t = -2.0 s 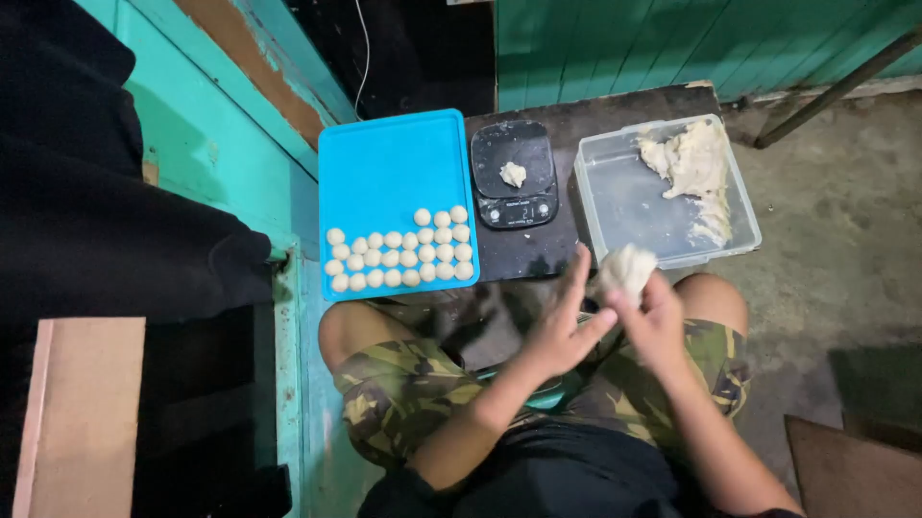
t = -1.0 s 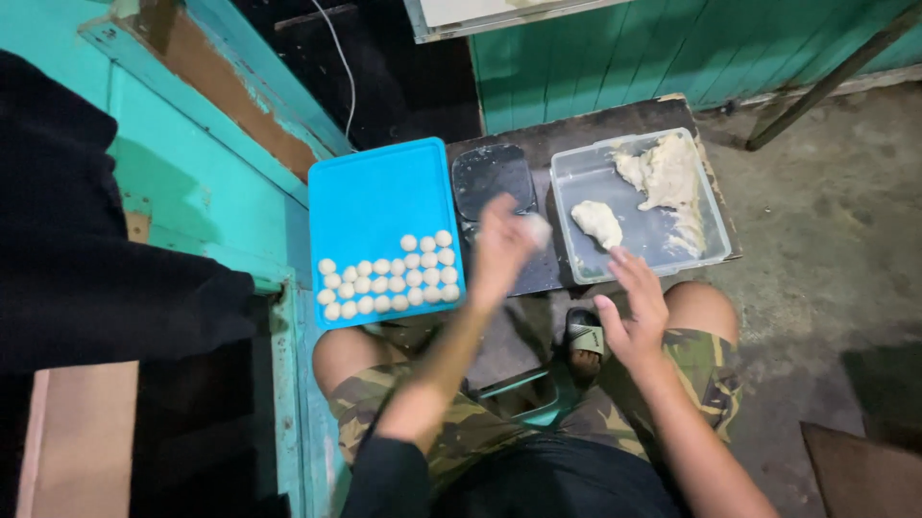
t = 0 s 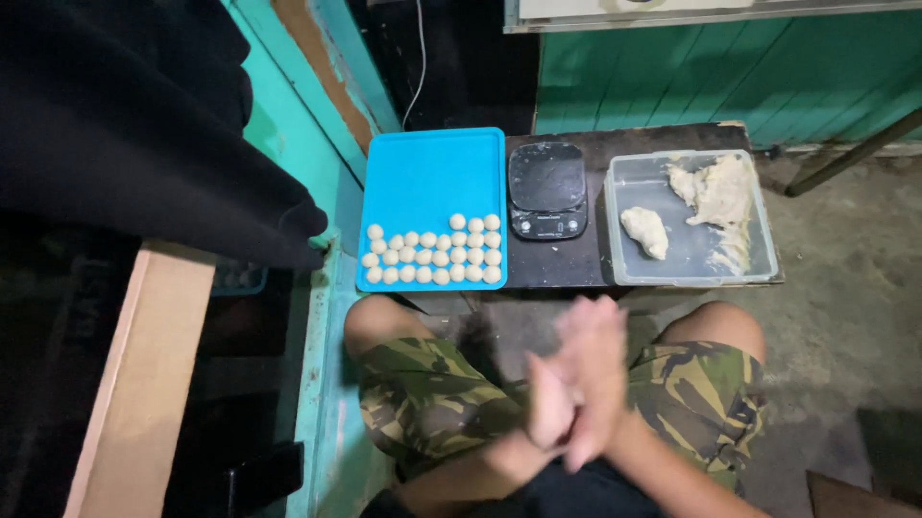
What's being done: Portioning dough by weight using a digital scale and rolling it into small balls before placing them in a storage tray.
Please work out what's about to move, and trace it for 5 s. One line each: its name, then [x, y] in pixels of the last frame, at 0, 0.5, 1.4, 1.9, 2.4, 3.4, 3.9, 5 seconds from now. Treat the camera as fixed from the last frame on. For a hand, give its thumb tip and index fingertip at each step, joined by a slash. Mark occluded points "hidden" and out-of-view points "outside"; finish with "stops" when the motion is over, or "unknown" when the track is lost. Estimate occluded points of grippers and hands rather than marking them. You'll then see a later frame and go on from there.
small dough ball: [588, 310] [583, 392] hidden hidden hidden hidden [432, 205] [442, 221]
left hand: [536, 361]/[587, 316] [528, 368]/[574, 318] [548, 348]/[576, 315] [528, 315]/[557, 299] [516, 403]/[518, 324] [527, 373]/[529, 327] [426, 193]/[440, 206] [589, 268]/[590, 246]
right hand: [602, 487]/[574, 352] [576, 436]/[563, 332] [542, 437]/[525, 344] [513, 426]/[493, 356] [528, 404]/[519, 318] [531, 383]/[531, 306] [588, 339]/[595, 305] [652, 245]/[680, 234]

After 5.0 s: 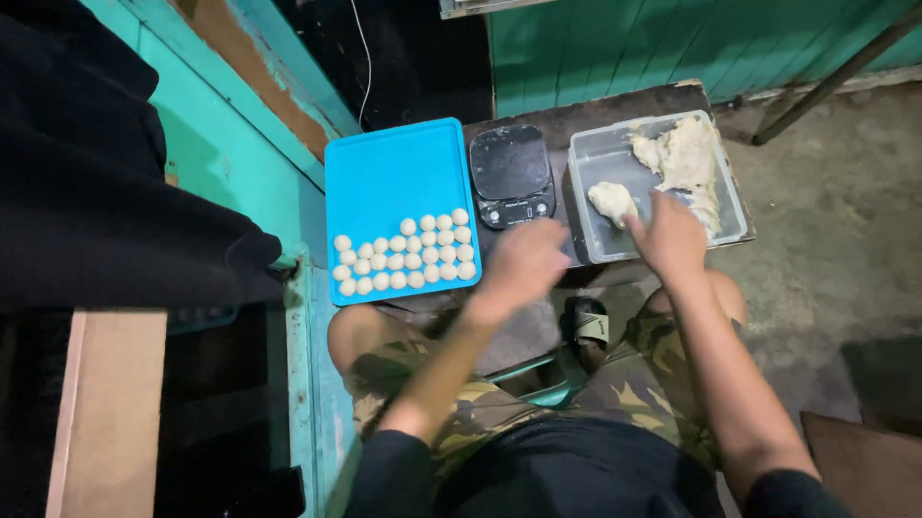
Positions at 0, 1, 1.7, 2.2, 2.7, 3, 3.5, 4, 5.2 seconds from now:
large dough lump: [612, 201] [598, 271] [561, 264] [616, 191] [610, 209] [607, 218] stops
small dough ball: hidden hidden [583, 317] [650, 309] [666, 297] [620, 301] [544, 261] [506, 168] [505, 169]
left hand: [563, 253]/[560, 231] [613, 263]/[610, 250] [590, 259]/[558, 249] [638, 200]/[595, 175] [652, 221]/[638, 216] [632, 312]/[632, 298] [551, 264]/[537, 246] [514, 171]/[499, 147] [516, 217]/[514, 217]
right hand: [622, 221]/[648, 206] [606, 291]/[603, 297] [573, 321]/[572, 321] [655, 333]/[636, 302] [660, 309]/[657, 292] [616, 316]/[619, 290] [594, 309]/[594, 284] [569, 317]/[573, 297] [565, 314]/[571, 331]

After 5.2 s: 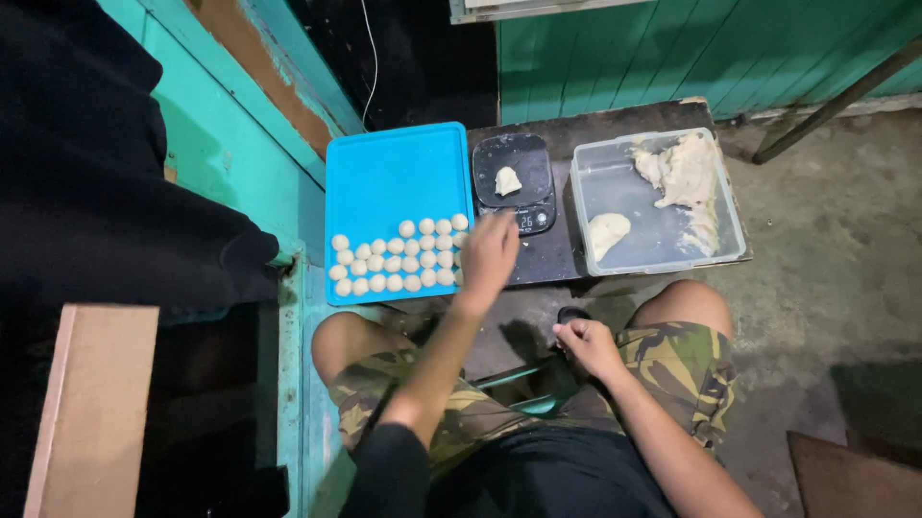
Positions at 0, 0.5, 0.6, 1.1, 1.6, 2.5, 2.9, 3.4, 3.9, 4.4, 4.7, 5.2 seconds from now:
small dough ball: [507, 180] [508, 171] [517, 194] [554, 318] [505, 195] [512, 178] [512, 178] [512, 178] [542, 215] [552, 315] [531, 276] [518, 180]
dough scrap: hidden hidden hidden hidden [695, 286] [638, 244] [602, 238] hidden hidden hidden hidden hidden
dough scrap: hidden hidden hidden hidden hidden hidden hidden hidden hidden hidden [674, 286] [652, 276]
left hand: [515, 228]/[513, 228] [505, 180]/[502, 185] [514, 201]/[513, 205] [572, 322]/[562, 332] [500, 190]/[492, 200] [531, 310]/[533, 301] [536, 346]/[543, 342] [527, 192]/[496, 178] [531, 227]/[525, 231] [565, 327]/[555, 301] [540, 286]/[535, 282] [511, 183]/[513, 169]
right hand: [559, 327]/[564, 343] [564, 330]/[563, 330] [573, 321]/[569, 309] [573, 318]/[567, 339] [732, 285]/[684, 291] [638, 251]/[640, 256] [600, 234]/[613, 242] [587, 328]/[586, 329] [605, 308]/[604, 285] [566, 308]/[567, 329] [689, 274]/[666, 296] [667, 284]/[651, 279]

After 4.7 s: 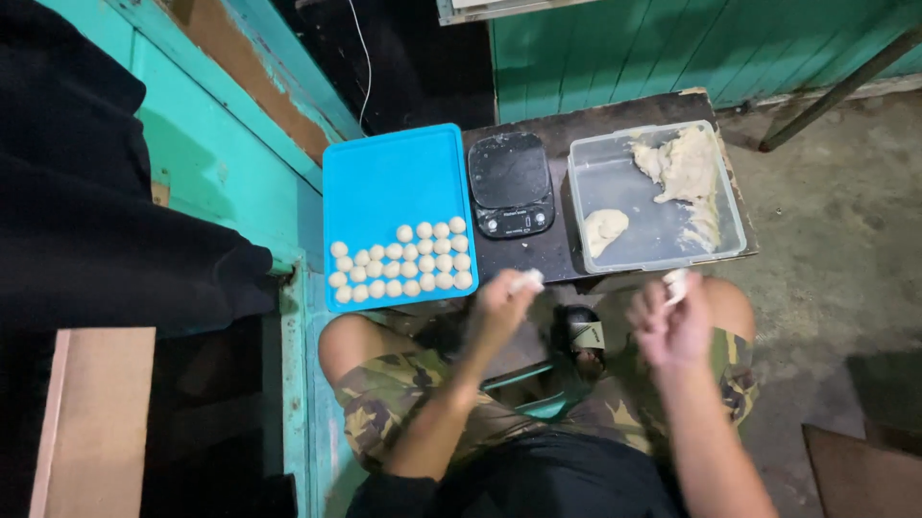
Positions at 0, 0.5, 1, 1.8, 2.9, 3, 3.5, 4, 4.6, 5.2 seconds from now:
small dough ball: [527, 281] [513, 182] [503, 181] [503, 181] [503, 181] [503, 181] [503, 181] [503, 181] [492, 187] [497, 271]
dough scrap: [674, 285] [654, 273] [642, 290] [620, 321] [564, 315] [560, 325] hidden hidden hidden hidden
left hand: [537, 290]/[533, 286] [506, 185]/[508, 171] [580, 340]/[588, 309] [552, 284]/[546, 273] [564, 300]/[560, 299] [569, 330]/[573, 317] [577, 341]/[575, 317] [571, 349]/[583, 330] [563, 349]/[570, 343] [495, 307]/[506, 292]
right hand: [689, 272]/[667, 296] [669, 281]/[653, 276] [588, 323]/[573, 333] [622, 320]/[616, 331] [577, 331]/[563, 326] [573, 332]/[558, 334] [575, 316]/[569, 324] [605, 234]/[615, 237] [498, 198]/[506, 182] [509, 271]/[513, 270]

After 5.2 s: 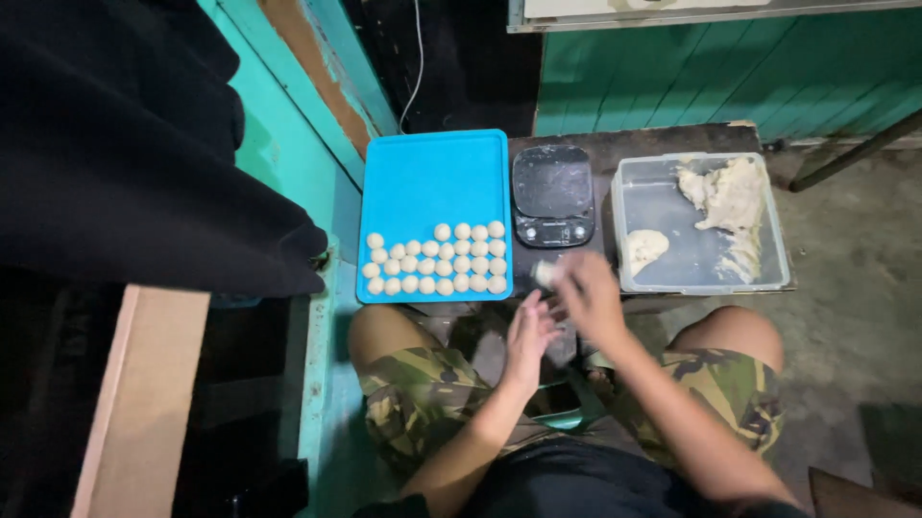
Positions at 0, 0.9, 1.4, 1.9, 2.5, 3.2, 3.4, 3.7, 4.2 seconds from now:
small dough ball: [546, 272] [570, 369] [542, 365] hidden hidden hidden hidden hidden hidden
left hand: [533, 309]/[543, 295] [568, 371]/[576, 355] [538, 340]/[550, 327] [528, 380]/[530, 334] [494, 350]/[538, 303] [518, 380]/[543, 349] [518, 351]/[561, 320] [543, 396]/[576, 349] [571, 347]/[536, 337]
right hand: [555, 274]/[559, 273] [562, 400]/[548, 351] [546, 373]/[540, 336] [557, 406]/[562, 326] [558, 482]/[516, 357] [555, 496]/[522, 390] [554, 472]/[535, 364] [564, 448]/[545, 355] [566, 417]/[557, 334]

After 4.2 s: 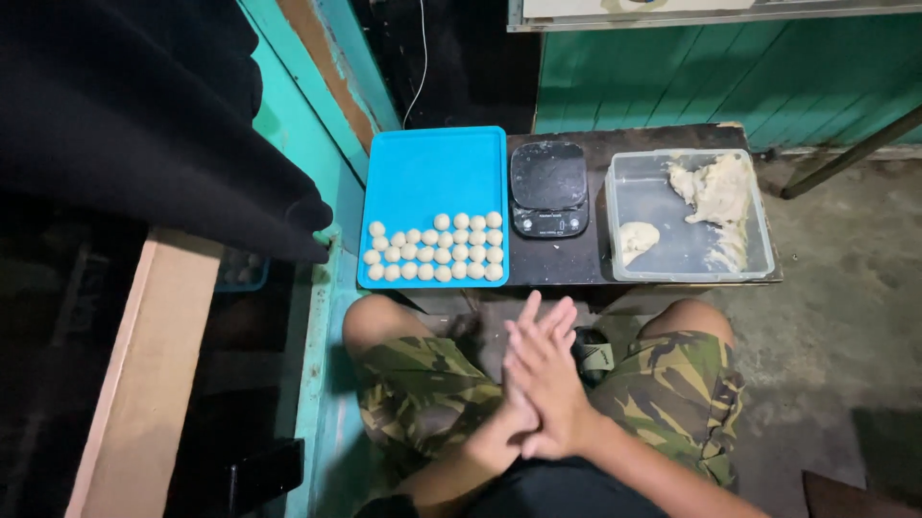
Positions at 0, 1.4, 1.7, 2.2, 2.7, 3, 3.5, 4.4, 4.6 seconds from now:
large dough lump: [637, 240] [637, 240] [637, 240] [637, 240] [629, 257] [642, 246] [668, 222] [537, 284] [538, 296]
small dough ball: hidden [421, 242] [422, 237] [425, 229] stops
left hand: [563, 331]/[530, 319] [401, 225]/[432, 241] [430, 198]/[431, 205] [454, 227]/[452, 222] [629, 299]/[619, 247] [640, 276]/[625, 231] [624, 243]/[616, 227] [542, 271]/[532, 264] [547, 275]/[532, 272]
right hand: [555, 382]/[549, 308] [581, 343]/[599, 366] [577, 340]/[578, 347] [619, 306]/[614, 296] [630, 274]/[626, 241] [624, 255]/[629, 240] [664, 229]/[677, 216] [548, 314]/[557, 305] [545, 329]/[557, 337]

